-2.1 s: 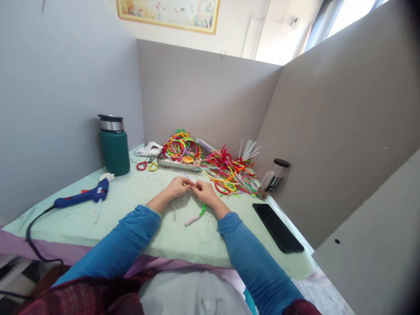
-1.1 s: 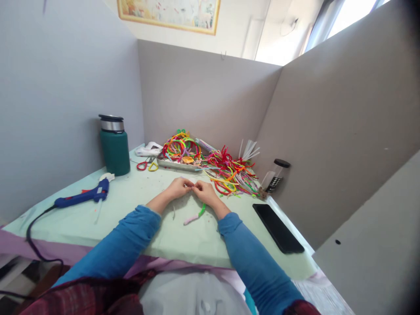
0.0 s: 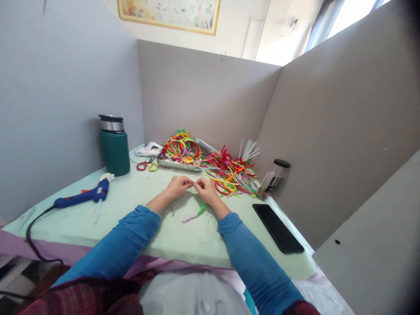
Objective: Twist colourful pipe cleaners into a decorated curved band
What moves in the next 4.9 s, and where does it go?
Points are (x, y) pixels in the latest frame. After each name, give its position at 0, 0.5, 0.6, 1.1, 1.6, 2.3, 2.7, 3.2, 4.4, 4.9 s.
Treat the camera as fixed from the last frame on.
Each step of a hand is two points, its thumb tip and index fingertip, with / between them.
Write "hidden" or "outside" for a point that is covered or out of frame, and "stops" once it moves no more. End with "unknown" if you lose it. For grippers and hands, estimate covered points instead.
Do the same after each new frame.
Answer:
left hand: (193, 184)/(194, 184) (195, 184)/(194, 185) (195, 185)/(194, 186) (196, 187)/(192, 190) (195, 188)/(191, 192) (191, 189)/(191, 192) (190, 190)/(191, 190) (192, 190)/(192, 190) (193, 188)/(192, 190) (192, 187)/(190, 193)

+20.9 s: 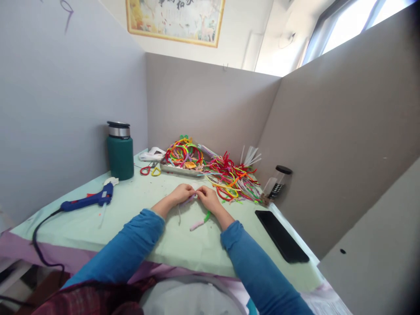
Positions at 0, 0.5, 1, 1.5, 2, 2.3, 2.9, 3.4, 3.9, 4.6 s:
left hand: (197, 192)/(193, 197) (195, 192)/(194, 197) (194, 196)/(194, 196) (196, 195)/(194, 198) (197, 194)/(195, 199) (197, 192)/(194, 198) (197, 192)/(193, 198) (197, 190)/(193, 197) (197, 188)/(194, 190) (198, 190)/(198, 189)

